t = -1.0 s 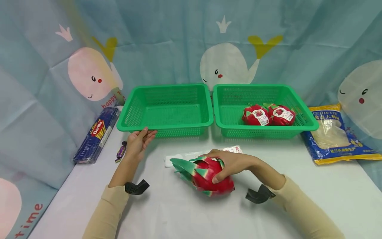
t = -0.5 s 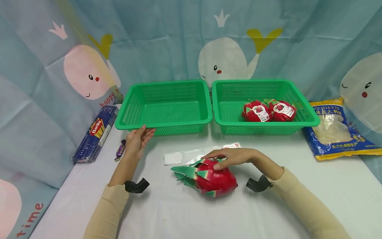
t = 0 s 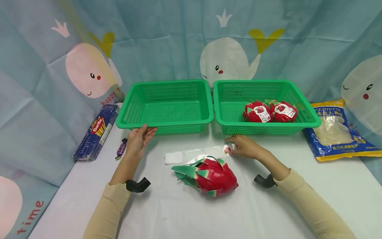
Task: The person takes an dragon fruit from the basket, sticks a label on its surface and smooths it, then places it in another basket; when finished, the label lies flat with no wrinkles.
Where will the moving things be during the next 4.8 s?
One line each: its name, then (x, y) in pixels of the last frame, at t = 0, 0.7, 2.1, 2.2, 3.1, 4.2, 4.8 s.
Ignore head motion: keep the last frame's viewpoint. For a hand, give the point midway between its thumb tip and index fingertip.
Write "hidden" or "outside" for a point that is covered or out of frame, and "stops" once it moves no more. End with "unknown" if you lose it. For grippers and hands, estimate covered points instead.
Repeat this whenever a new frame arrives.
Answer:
white label backing strip: (201, 154) (204, 146) (204, 148) (204, 147) (203, 154) stops
white printed fruit sticker: (230, 149) (224, 144) (226, 146) (227, 142) (223, 145) (231, 177) (228, 174)
left hand: (142, 126) (203, 138) (206, 140) (204, 140) (216, 140) (218, 176) (222, 177)
right hand: (225, 148) (216, 141) (219, 143) (221, 139) (221, 139) (229, 172) (229, 176)

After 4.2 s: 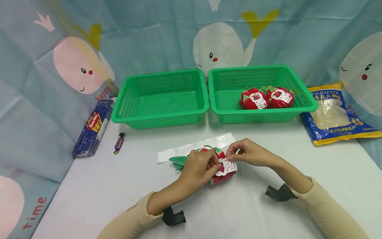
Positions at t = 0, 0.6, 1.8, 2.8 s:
left hand: (214, 166) (218, 168) (201, 165) (157, 118)
right hand: (225, 162) (225, 166) (221, 155) (197, 166)

